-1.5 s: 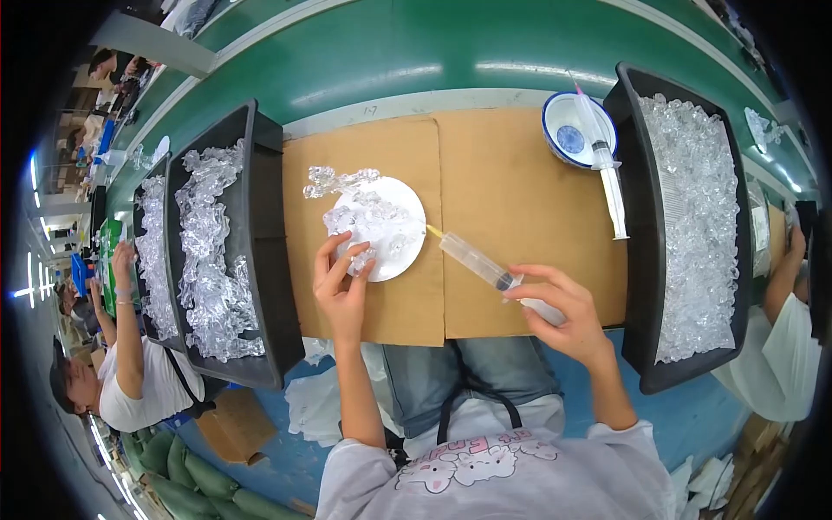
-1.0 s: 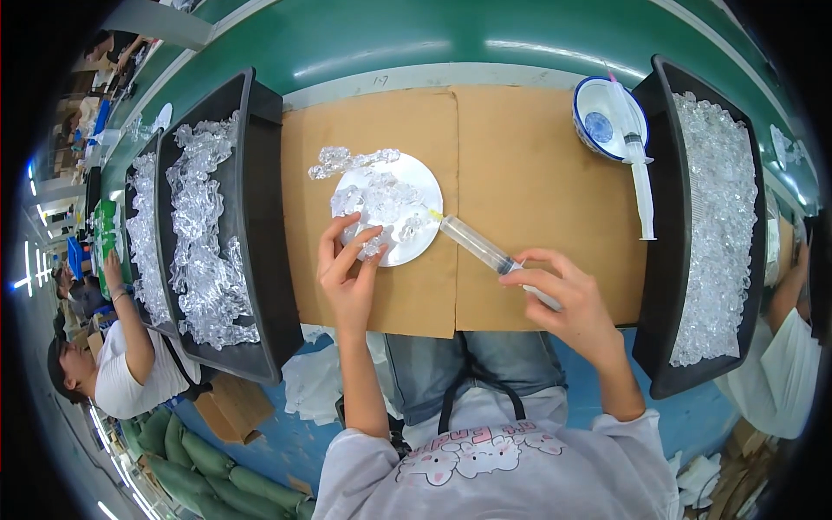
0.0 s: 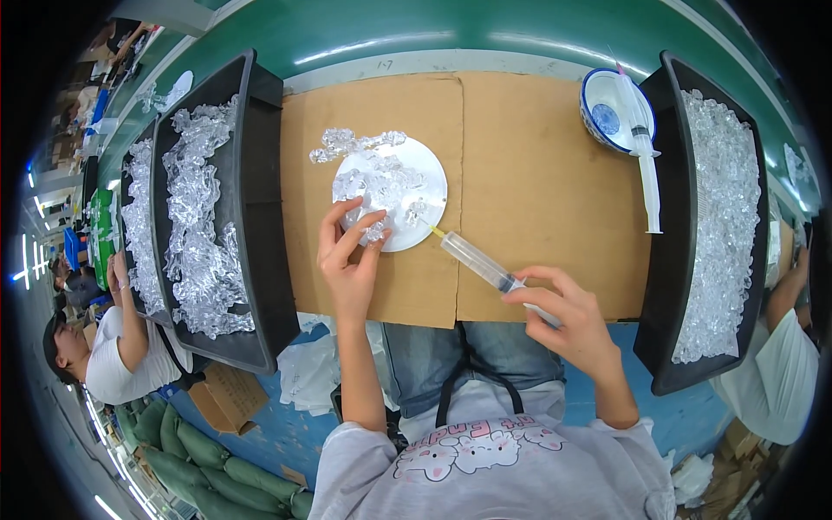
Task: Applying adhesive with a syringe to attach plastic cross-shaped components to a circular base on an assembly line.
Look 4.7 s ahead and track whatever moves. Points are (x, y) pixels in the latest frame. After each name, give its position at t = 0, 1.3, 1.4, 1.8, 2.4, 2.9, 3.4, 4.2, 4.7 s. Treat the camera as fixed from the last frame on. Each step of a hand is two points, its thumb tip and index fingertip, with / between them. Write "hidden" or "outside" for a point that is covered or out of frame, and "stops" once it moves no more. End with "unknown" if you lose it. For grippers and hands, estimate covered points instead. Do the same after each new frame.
syringe with yellow tip: (494, 274) (497, 272) (498, 271) (541, 244) (566, 227) (563, 223) (569, 212) (554, 257) (554, 257)
white round base with clear cross: (390, 194) (382, 201) (382, 200) (386, 122) outside stops
white round base with clear cross: (178, 88) (178, 88) (178, 88) (178, 88) (178, 88) outside (336, 174) stops
tall clear plastic figurine: hidden hidden hidden hidden hidden hidden hidden (317, 335) (252, 208)
left hand: (383, 233)/(379, 215) (382, 234)/(379, 216) (383, 233)/(380, 215) (393, 165)/(386, 147) (410, 2)/outside outside (222, 164)/(212, 134) (405, 292)/(363, 230) (357, 238)/(321, 206)
right hand: (537, 315)/(515, 299) (539, 319)/(519, 302) (540, 318)/(519, 301) (564, 295)/(552, 277) (567, 276)/(568, 257) (569, 271)/(571, 248) (576, 252)/(580, 224) (432, 279)/(419, 206) (392, 136)/(403, 109)

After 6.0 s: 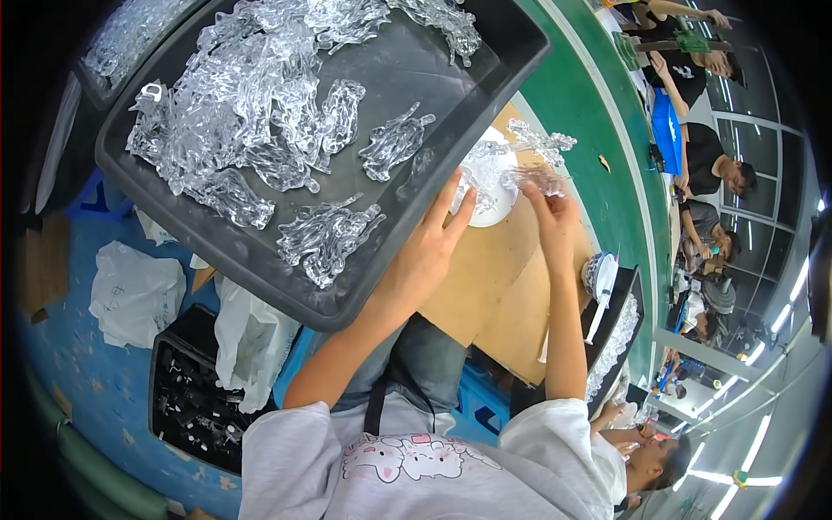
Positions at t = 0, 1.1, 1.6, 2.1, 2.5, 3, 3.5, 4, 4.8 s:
white round base with clear cross: (486, 178) (484, 183) (484, 182) (475, 177) stops
tall clear plastic figurine: (534, 181) (532, 174) (527, 176) (520, 173) (509, 170) stops
small clear plastic piece: hidden hidden hidden hidden hidden hidden (585, 347) (509, 268) (489, 201)
left hand: (441, 229)/(465, 195) (441, 236)/(467, 197) (437, 237)/(466, 197) (435, 229)/(463, 194) (413, 299)/(437, 272) (460, 314)/(471, 297) (491, 323)/(501, 304) (501, 282)/(508, 254) (462, 192)/(457, 141)
right hand: (525, 185)/(529, 174) (533, 180)/(529, 177) (523, 185)/(529, 175) (511, 180)/(518, 168) (629, 297)/(633, 286) (571, 360)/(575, 356) (576, 363)/(583, 355) (521, 282)/(521, 265) (489, 211)/(492, 202)

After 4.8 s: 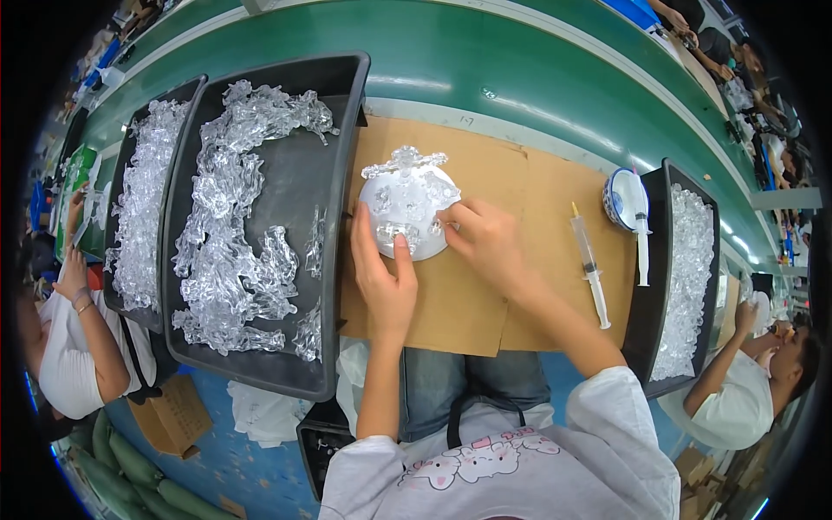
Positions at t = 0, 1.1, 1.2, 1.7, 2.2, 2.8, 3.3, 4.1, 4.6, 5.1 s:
syringe with yellow tip: (590, 268) (572, 282) (562, 292) (551, 298) (549, 297) (546, 308) (533, 314) (531, 310) (542, 316) (541, 316)
white round base with clear cross: (408, 211) (450, 226) (452, 229) (458, 242) (458, 245) (450, 240) (445, 238) (445, 239) (451, 243) (450, 247)
tall clear plastic figurine: (416, 195) (464, 209) (469, 212) (475, 227) (474, 228) (465, 223) stops
small clear plastic piece: (442, 218) (470, 242) (471, 245) (477, 259) (478, 261) (472, 257) (467, 253) (467, 252) (470, 257) (469, 263)
left hand: (401, 236)/(365, 203) (424, 183)/(419, 184) (426, 187)/(421, 186) (435, 206)/(428, 200) (434, 208)/(426, 203) (426, 203)/(418, 197) (419, 204)/(413, 199) (418, 205)/(411, 199) (416, 202)/(412, 197) (416, 207)/(412, 206)
right hand: (449, 226)/(443, 218) (580, 322)/(579, 302) (576, 329)/(571, 315) (570, 335)/(559, 318) (568, 335)/(558, 320) (567, 345)/(557, 334) (552, 351)/(544, 337) (551, 348)/(543, 334) (564, 354)/(556, 342) (561, 355)/(555, 341)

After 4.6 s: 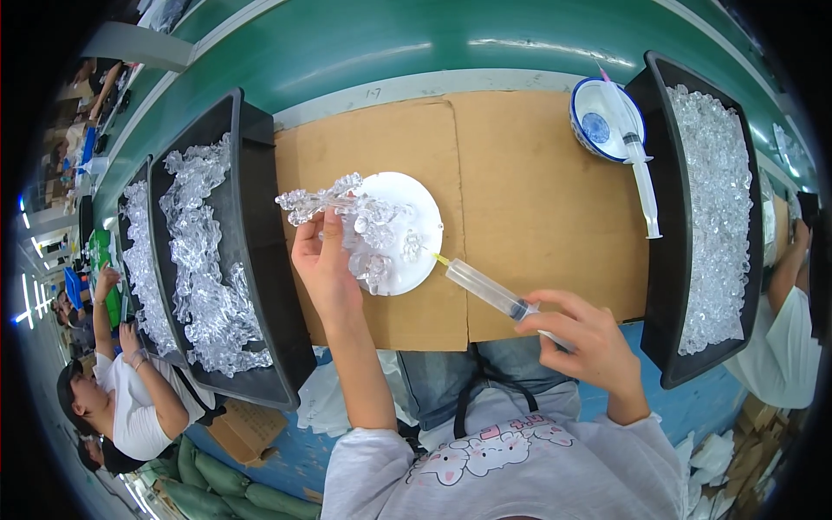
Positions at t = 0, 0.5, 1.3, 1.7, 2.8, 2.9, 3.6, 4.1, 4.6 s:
syringe with yellow tip: (504, 300) (503, 302) (546, 303) (554, 286) (562, 271) (561, 270) (569, 257) (560, 217) (568, 226)
white round base with clear cross: (391, 233) (391, 238) (396, 241) (400, 237) (409, 232) (408, 232) (391, 171) (395, 9) (623, 41)
tall clear plastic figurine: (377, 216) (375, 221) (361, 219) (366, 211) (373, 201) (371, 201) (355, 131) outside outside
left hand: (328, 208)/(332, 201) (331, 213)/(334, 210) (327, 217)/(330, 209) (330, 213)/(336, 200) (331, 208)/(351, 177) (333, 208)/(354, 175) (315, 147)/(338, 134) outside/(363, 0) (268, 36)/(247, 33)
right hand: (551, 339)/(530, 329) (547, 341)/(528, 329) (582, 347)/(568, 334) (590, 325)/(575, 312) (591, 315)/(578, 295) (590, 315)/(577, 295) (593, 302)/(582, 282) (579, 262)/(573, 241) (581, 273)/(592, 223)

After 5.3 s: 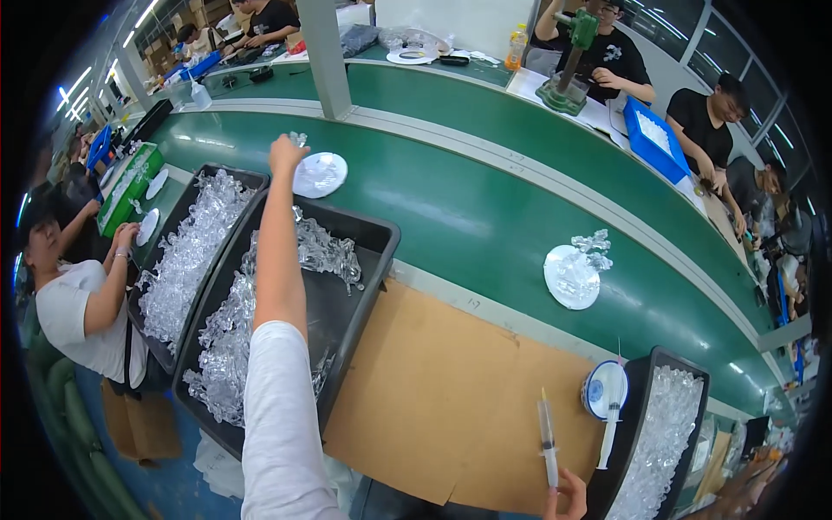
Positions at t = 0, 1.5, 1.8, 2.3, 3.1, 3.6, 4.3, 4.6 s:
white round base with clear cross: (318, 174) (425, 388) (425, 388) (425, 388) (423, 381) stops
tall clear plastic figurine: hidden (326, 253) outside (521, 437) (502, 349) (501, 346) (493, 356) (487, 356)
left hand: (310, 148)/(295, 142) (341, 256)/(326, 245) outside/(417, 505) (446, 447)/(447, 416) (444, 408)/(415, 360) unknown
right hand: (555, 488)/(569, 471) (550, 518)/(560, 505) (486, 519)/(480, 494) (507, 450)/(509, 420) (483, 358)/(493, 343) (484, 360)/(490, 347) (473, 368)/(483, 351) (471, 370)/(481, 352)

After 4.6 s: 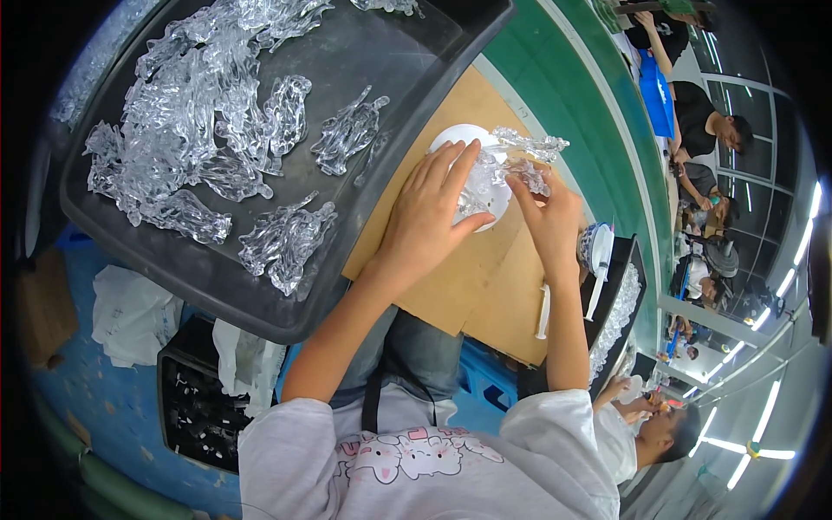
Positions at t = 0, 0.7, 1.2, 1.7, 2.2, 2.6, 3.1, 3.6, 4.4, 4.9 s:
white round base with clear cross: (469, 175) (478, 174) (466, 191) (475, 201) (475, 201) (475, 201) (467, 201) (461, 201) (468, 206) (471, 208)
tall clear plastic figurine: (523, 173) (503, 166) (467, 165) (517, 197) (517, 197) (517, 197) (513, 192) (509, 192) (512, 194) (518, 196)
small clear plastic piece: hidden hidden hidden (609, 325) (500, 332) (514, 232) (479, 207) (481, 208) (490, 215) (492, 211)
left hand: (487, 216)/(475, 147) (479, 211)/(469, 140) (439, 215)/(421, 151) (491, 297)/(494, 261) (500, 320)/(504, 309) (456, 238)/(447, 212) (491, 170)/(481, 151) (489, 168)/(479, 156) (500, 179)/(500, 160) (501, 175)/(498, 158)
right hand: (513, 181)/(524, 166) (519, 196)/(535, 172) (588, 285)/(600, 278) (604, 335)/(611, 314) (501, 352)/(507, 310) (515, 231)/(520, 232) (472, 207)/(490, 213) (477, 207)/(489, 212) (486, 210)/(497, 210) (485, 211)/(496, 207)

